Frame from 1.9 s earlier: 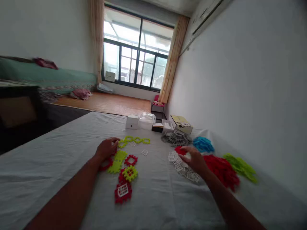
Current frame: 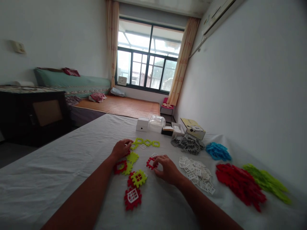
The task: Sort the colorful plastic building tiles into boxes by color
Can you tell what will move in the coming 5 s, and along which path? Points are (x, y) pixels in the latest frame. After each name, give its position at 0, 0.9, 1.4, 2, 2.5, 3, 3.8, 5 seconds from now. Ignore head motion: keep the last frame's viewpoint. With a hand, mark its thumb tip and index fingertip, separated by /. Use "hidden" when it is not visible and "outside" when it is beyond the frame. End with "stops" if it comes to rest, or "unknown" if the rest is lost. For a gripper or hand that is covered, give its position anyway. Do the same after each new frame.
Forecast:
red toothed frame tile: (133, 199) (133, 199) (133, 199) (148, 173) (156, 159) (151, 165) stops
solid red square tile: hidden hidden hidden (129, 157) (129, 157) (129, 157) (129, 157) (141, 152)
lime window tile: (139, 178) (139, 178) (139, 178) (142, 161) (151, 149) stops
white arched window piece: (133, 195) (133, 195) (133, 195) (147, 173) (156, 158) (150, 164) (144, 179) (144, 179)
white square window piece: hidden hidden hidden hidden (132, 158) (132, 158) (132, 158) (145, 153)
left hand: (131, 143)/(134, 143) (130, 144)/(133, 144) (133, 146)/(136, 146) (135, 142)/(136, 146) (136, 142)/(138, 145) (135, 141)/(137, 144) (135, 141)/(137, 145) (138, 159)/(147, 144)

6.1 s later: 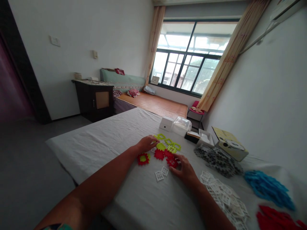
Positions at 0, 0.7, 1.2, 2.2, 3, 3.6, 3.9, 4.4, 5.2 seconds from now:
red toothed frame tile: (172, 162) (176, 160) (292, 213) hidden hidden hidden hidden hidden hidden
red toothed square tile: (168, 154) (168, 154) (168, 154) (168, 154) (168, 160) (172, 158) (173, 159) (179, 164) outside
right hand: (173, 167)/(173, 155) (176, 166)/(176, 156) (284, 210)/(282, 206) (167, 161)/(165, 156) (168, 164)/(167, 160) (177, 156)/(172, 156) (177, 155)/(174, 153) (186, 162)/(183, 159) outside

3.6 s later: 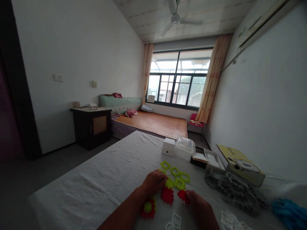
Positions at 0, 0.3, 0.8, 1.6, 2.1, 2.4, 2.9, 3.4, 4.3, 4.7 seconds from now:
red toothed square tile: (183, 195) (185, 198) (194, 207) outside hidden hidden hidden hidden hidden hidden
solid red square tile: (167, 195) (167, 195) (167, 195) (167, 195) (168, 193) (172, 195) (221, 206) outside hidden hidden
lime window tile: (180, 184) (180, 184) (180, 184) (180, 184) (180, 184) (180, 184) (180, 184) (180, 184) (183, 185) (192, 185)
left hand: (167, 179)/(168, 182) (167, 179)/(168, 181) (163, 176)/(165, 176) (165, 175)/(165, 174) (160, 175)/(163, 174) stops
right hand: (188, 195)/(183, 195) (189, 194)/(185, 189) (201, 206)/(197, 200) outside (172, 208)/(168, 192) (172, 202)/(171, 193) (230, 212)/(221, 208) outside (181, 189)/(180, 181) (196, 181)/(196, 182)

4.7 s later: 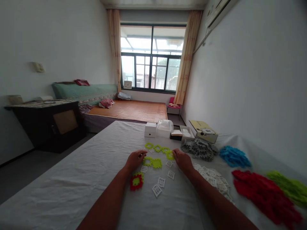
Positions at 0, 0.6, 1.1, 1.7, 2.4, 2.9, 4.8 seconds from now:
lime window tile: (170, 156) outside hidden hidden hidden hidden hidden
solid lime square tile: (157, 164) (157, 164) (157, 164) (155, 163) (264, 162) outside hidden
lime ring tile: (166, 151) (166, 151) (166, 151) (166, 151) (166, 151) (166, 151) outside
right hand: (173, 152)/(173, 153) outside (254, 162)/(249, 157) (155, 166)/(154, 164) (276, 167)/(272, 163) outside outside

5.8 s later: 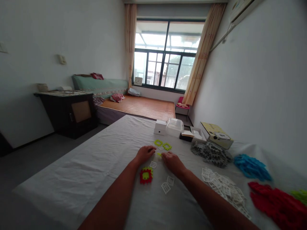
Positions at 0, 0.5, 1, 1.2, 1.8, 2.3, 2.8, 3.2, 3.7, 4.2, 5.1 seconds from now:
red open square tile: (146, 176) (146, 176) (146, 176) (146, 176) (145, 175) (205, 170) (306, 202) hidden hidden hidden hidden
solid lime square tile: (146, 174) (146, 174) (146, 174) (146, 174) (146, 174) (146, 174) (146, 174) (146, 174) (145, 174) (177, 168) outside
lime open frame tile: (160, 155) (232, 174) outside hidden hidden hidden hidden hidden hidden hidden hidden
right hand: (163, 157)/(162, 158) (244, 174)/(237, 171) outside (303, 182)/(298, 176) (146, 184)/(143, 172) (213, 171)/(206, 170) outside (275, 182)/(269, 178) (147, 183)/(145, 174) (183, 166)/(176, 161) outside

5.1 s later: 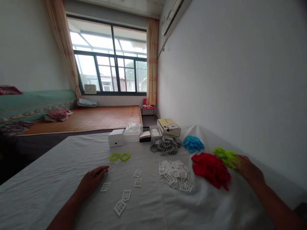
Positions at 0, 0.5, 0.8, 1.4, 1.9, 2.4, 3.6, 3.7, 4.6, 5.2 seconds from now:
lime ring tile: (125, 157) (125, 157) (123, 160) (148, 164) (228, 154) hidden hidden hidden hidden hidden
lime ring tile: (115, 157) (115, 157) (115, 157) (115, 157) (115, 157) (115, 157) (194, 143) (217, 142) hidden hidden
white arched window piece: (119, 208) (119, 208) (119, 208) (119, 208) (119, 208) (119, 208) (119, 208) (119, 208) (119, 208) (128, 190)
left hand: (106, 171)/(109, 168) (105, 173)/(109, 170) (104, 175)/(109, 171) (104, 174)/(109, 170) (106, 171)/(109, 168) (105, 172)/(109, 169) (106, 171)/(109, 167) (106, 170)/(108, 167) (126, 171)/(128, 175) (114, 167)/(119, 173)
right hand: (233, 161)/(233, 156) (157, 161)/(155, 157) (121, 167)/(120, 161) (148, 163)/(147, 164) (231, 151)/(232, 153) (171, 149)/(170, 147) (199, 144)/(198, 143) (222, 143)/(222, 142) (133, 183)/(129, 174) (129, 181)/(125, 179)

